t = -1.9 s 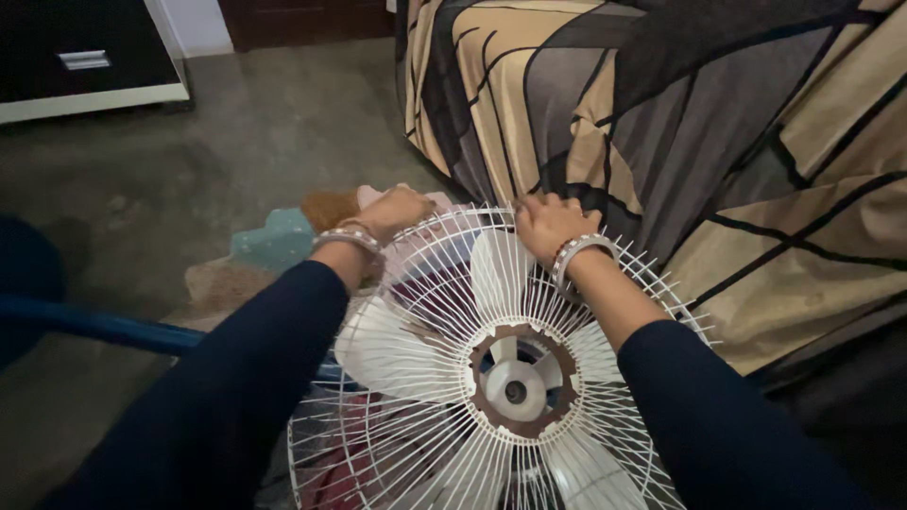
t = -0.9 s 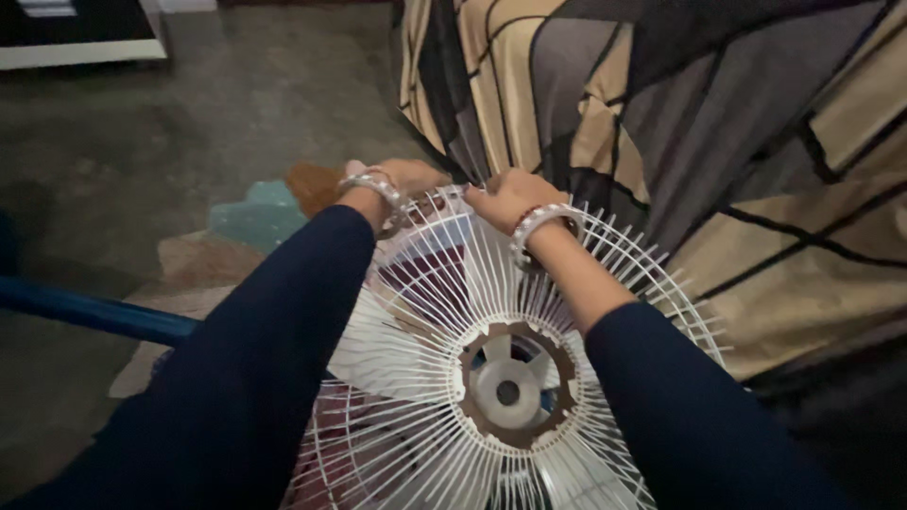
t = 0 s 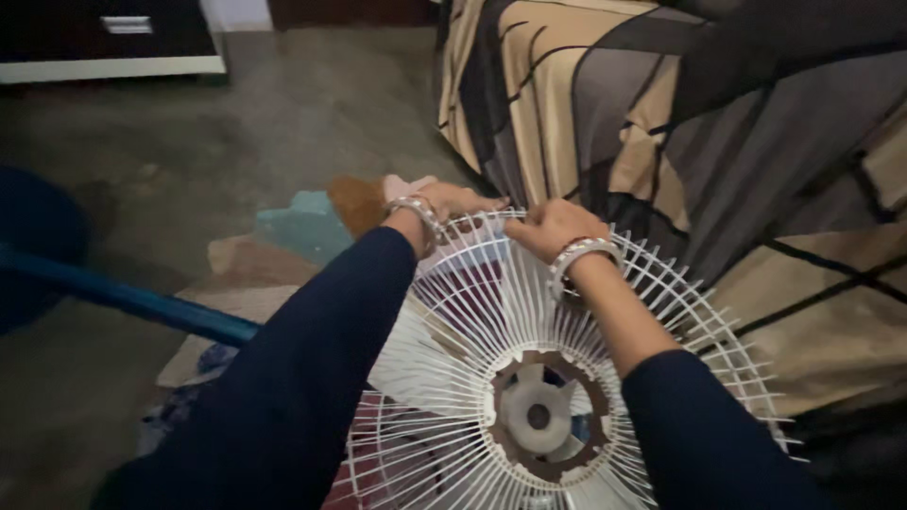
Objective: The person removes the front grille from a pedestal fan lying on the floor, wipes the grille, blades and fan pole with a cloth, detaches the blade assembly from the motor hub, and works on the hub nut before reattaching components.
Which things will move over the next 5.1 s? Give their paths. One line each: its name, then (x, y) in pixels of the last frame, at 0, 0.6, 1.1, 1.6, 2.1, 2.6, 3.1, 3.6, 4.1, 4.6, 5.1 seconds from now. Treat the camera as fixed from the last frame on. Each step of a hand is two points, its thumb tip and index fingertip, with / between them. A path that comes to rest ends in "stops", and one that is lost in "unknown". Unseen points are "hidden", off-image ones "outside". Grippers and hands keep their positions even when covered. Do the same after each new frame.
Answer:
white wire front fan grille: (548, 414) (549, 406) (554, 383) (549, 348) (558, 334) (562, 327) (560, 334) (560, 345) (571, 331) (563, 331) (572, 336)
left hand: (506, 203)/(478, 226) (505, 201)/(482, 224) (473, 233)/(475, 205) (444, 238)/(442, 199) (488, 321)/(493, 271) (491, 298)/(500, 255) (454, 342)/(470, 285) (445, 427)/(463, 350) (466, 380)/(489, 328) (452, 393)/(478, 338) (437, 401)/(472, 348)
right hand: (504, 228)/(530, 234) (509, 225)/(529, 237) (509, 221)/(530, 185) (474, 366)/(498, 273) (497, 370)/(518, 294) (495, 452)/(507, 342) (500, 443)/(500, 344) (471, 509)/(472, 394) outside/(427, 438) outside/(416, 449) outside/(442, 404)

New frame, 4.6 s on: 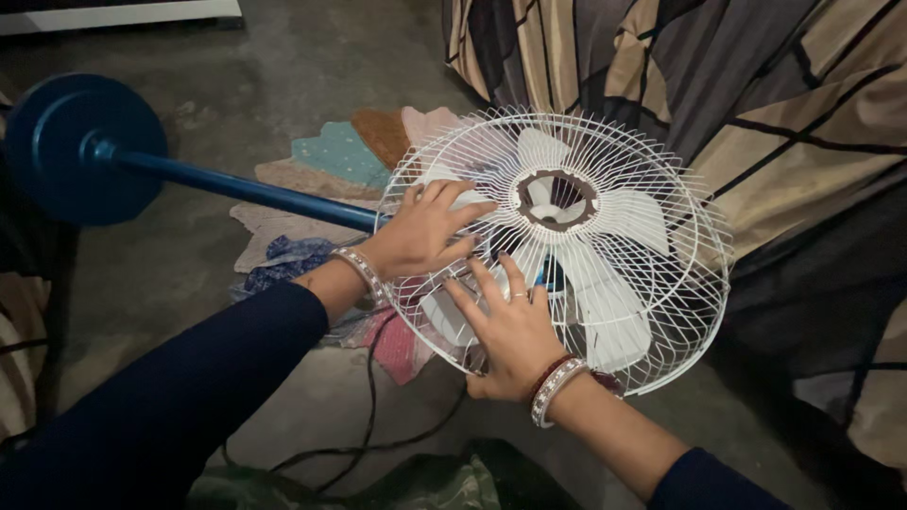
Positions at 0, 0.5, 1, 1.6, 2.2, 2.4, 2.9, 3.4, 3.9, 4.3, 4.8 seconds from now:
white wire front fan grille: (556, 201) (563, 207) (574, 229) stops
blue patterned cloth: (291, 264) (291, 264) (291, 264) (293, 257) (296, 164) (436, 163) (642, 236) (621, 183) (547, 177) (626, 275) (561, 180)
left hand: (472, 245)/(490, 207) (460, 253)/(485, 215) (314, 253)/(325, 222) (283, 321)/(287, 313) (325, 129)/(327, 124) (406, 133)/(420, 123) (581, 240)/(580, 225) (518, 191)/(521, 161) (457, 184)/(452, 163) (583, 309)/(586, 282) (467, 199)/(482, 174)
right hand: (477, 391)/(447, 279) (454, 350)/(464, 255) (358, 291)/(356, 237) (317, 304)/(318, 291) (338, 215)/(354, 182) (482, 172)/(487, 158) (604, 254)/(635, 194) (578, 261)/(605, 204) (590, 248)/(604, 204) (603, 247)/(608, 201) (605, 246)/(605, 202)

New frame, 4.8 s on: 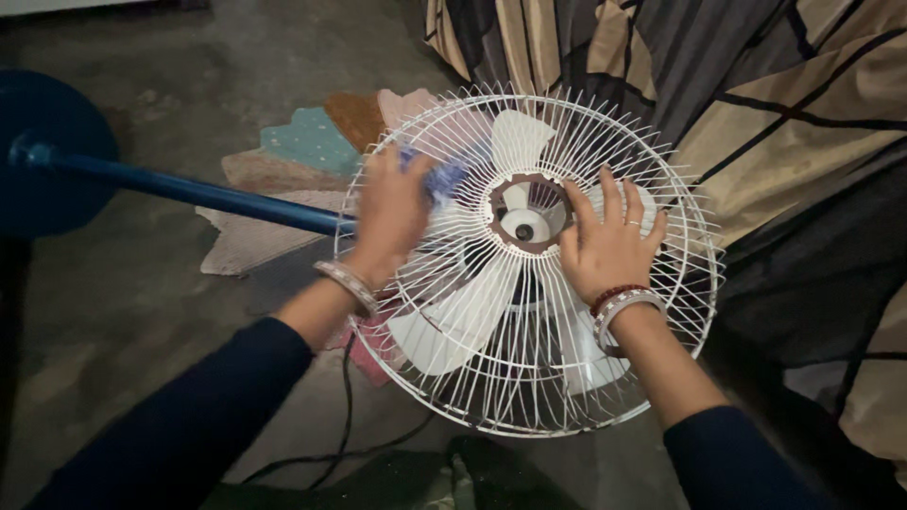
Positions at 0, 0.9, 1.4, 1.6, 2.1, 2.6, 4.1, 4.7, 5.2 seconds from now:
blue patterned cloth: (432, 176) (613, 180) (604, 201) (708, 198) (566, 237) (627, 258) (423, 404) (441, 404) (545, 245)
left hand: (420, 187)/(434, 158) (528, 217)/(512, 165) (499, 217)/(502, 173) (495, 217)/(499, 173) (484, 199)/(492, 163) (481, 193)/(491, 159) (480, 199)/(492, 163) (477, 205)/(495, 177) (504, 212)/(513, 176)
right hand: (571, 231)/(570, 184) (596, 220)/(601, 160) (619, 237)/(609, 189) (699, 219)/(715, 179) (597, 278)/(558, 228) (638, 298)/(622, 242) (462, 434)/(460, 422) (476, 412)/(456, 395) (543, 265)/(568, 192)

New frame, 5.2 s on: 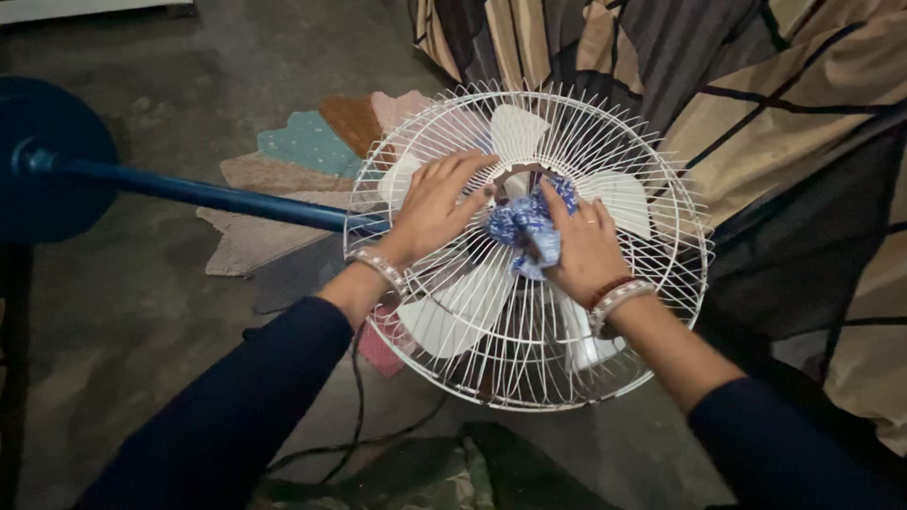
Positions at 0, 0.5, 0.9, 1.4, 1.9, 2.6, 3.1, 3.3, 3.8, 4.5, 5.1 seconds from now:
blue patterned cloth: (529, 224) (521, 204) (395, 134) (390, 127) (381, 138) (259, 160) (262, 191) (213, 179) (187, 187) (7, 74) (71, 142)
left hand: (490, 194)/(497, 161) (490, 206)/(511, 183) (436, 186)/(434, 163) (379, 180)/(391, 158) (364, 197)/(381, 169) (242, 172)/(254, 154) (226, 225)/(239, 204) (167, 202)/(188, 187) (154, 210)/(177, 186) outside (45, 147)/(45, 144)
right hand: (528, 245)/(549, 176) (504, 263)/(557, 172) (503, 261)/(520, 198) (476, 249)/(497, 186) (400, 222)/(407, 168) (285, 213)/(297, 188) (295, 243)/(296, 220) (299, 239)/(298, 214) (205, 228)/(209, 201) (116, 215)/(80, 166) (116, 213)/(79, 166)

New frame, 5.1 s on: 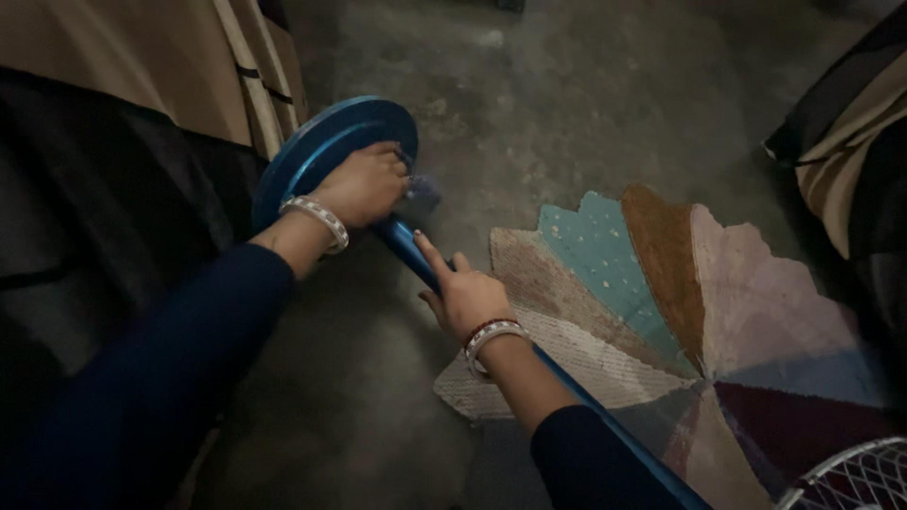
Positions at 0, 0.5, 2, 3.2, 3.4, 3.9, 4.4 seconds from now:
blue patterned cloth: (417, 187) (400, 183) (444, 224) outside outside outside outside
left hand: (395, 188)/(395, 179) (369, 193)/(379, 182) (426, 278)/(432, 240) (896, 476)/outside (848, 459)/outside outside (906, 490)/outside
right hand: (425, 296)/(418, 232) (427, 302)/(419, 237) (481, 346)/(503, 269) outside outside outside outside

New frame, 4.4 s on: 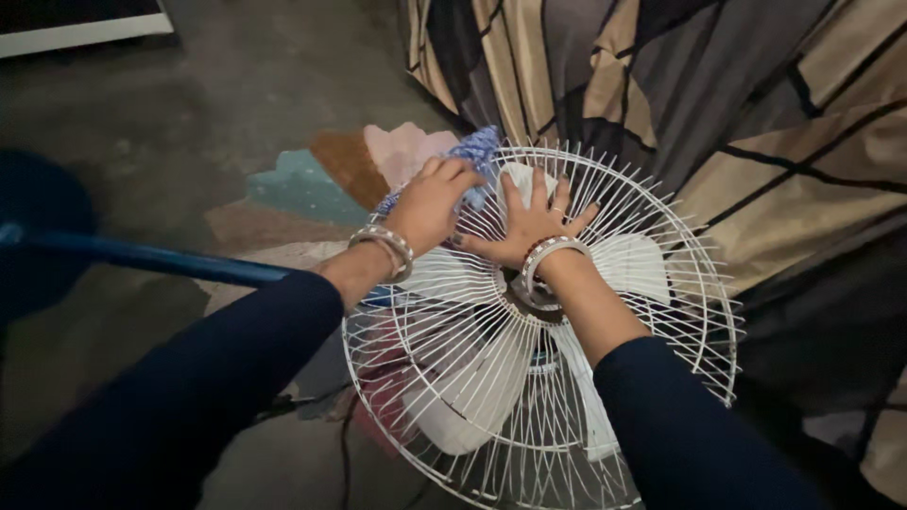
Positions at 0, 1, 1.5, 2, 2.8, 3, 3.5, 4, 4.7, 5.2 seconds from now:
blue patterned cloth: (465, 162) (444, 165) (432, 163) (437, 191) (466, 206) (447, 169) (467, 152) (604, 182) (600, 170) (672, 233)
left hand: (449, 208)/(481, 181) (442, 196)/(465, 167) (427, 205)/(451, 180) (418, 243)/(447, 204) (443, 244)/(459, 228) (449, 187)/(421, 163) (475, 204)/(471, 170) (485, 228)/(482, 186) (489, 237)/(486, 189) (494, 231)/(493, 186)
right hand: (460, 250)/(508, 175) (459, 237)/(497, 176) (454, 279)/(470, 199) (466, 274)/(481, 209) (460, 284)/(490, 214) (456, 283)/(496, 170) (488, 204)/(478, 159) (585, 208)/(596, 187) (612, 212)/(589, 190) (661, 252)/(653, 231)

